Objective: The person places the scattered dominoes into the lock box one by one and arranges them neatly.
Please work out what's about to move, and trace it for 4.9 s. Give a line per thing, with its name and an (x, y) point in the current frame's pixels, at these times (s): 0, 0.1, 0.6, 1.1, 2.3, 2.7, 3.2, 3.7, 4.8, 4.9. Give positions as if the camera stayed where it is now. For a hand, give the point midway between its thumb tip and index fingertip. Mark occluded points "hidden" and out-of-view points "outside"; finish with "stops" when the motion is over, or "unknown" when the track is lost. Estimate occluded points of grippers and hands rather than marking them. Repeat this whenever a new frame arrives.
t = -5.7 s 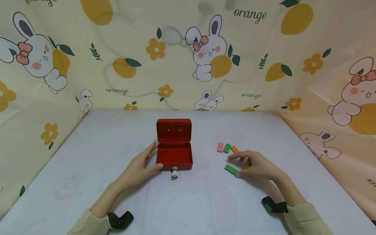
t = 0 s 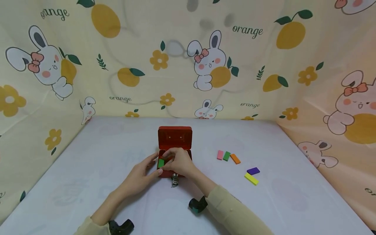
right hand: (166, 163) (166, 163) (167, 162) (167, 162) (197, 148) (219, 146) (226, 149) (227, 150) (224, 153) (224, 153)

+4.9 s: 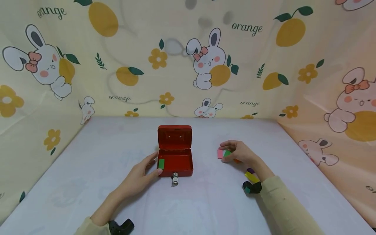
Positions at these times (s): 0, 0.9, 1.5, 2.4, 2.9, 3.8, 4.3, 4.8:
pink domino: (220, 153) (220, 153) (220, 152) (221, 147) (219, 145) (205, 147) (194, 152) (187, 155)
right hand: (224, 152) (224, 152) (224, 149) (225, 145) (223, 143) (209, 146) (198, 151) (191, 154)

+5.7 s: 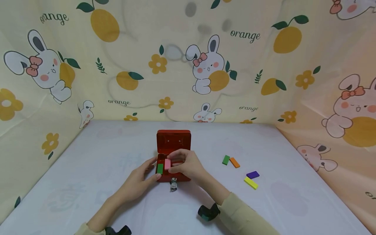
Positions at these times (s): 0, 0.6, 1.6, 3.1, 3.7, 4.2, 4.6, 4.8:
right hand: (172, 162) (171, 165) (171, 166) (215, 158) (232, 156) (233, 158) stops

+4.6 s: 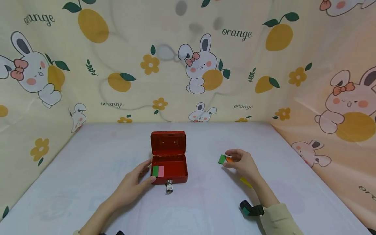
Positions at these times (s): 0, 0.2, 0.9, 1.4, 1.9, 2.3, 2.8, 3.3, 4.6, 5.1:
green domino: (222, 159) (222, 159) (221, 159) (221, 160) (222, 159) (222, 158) (224, 155) (221, 155) (215, 157) (211, 158)
right hand: (228, 159) (228, 159) (226, 159) (226, 159) (227, 158) (227, 157) (228, 155) (226, 154) (220, 156) (216, 158)

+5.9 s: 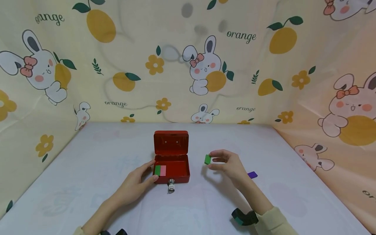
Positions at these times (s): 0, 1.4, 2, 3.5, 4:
green domino: (207, 159) (187, 161) (181, 163) (170, 168) (169, 170)
right hand: (212, 160) (192, 161) (185, 163) (175, 167) (174, 168)

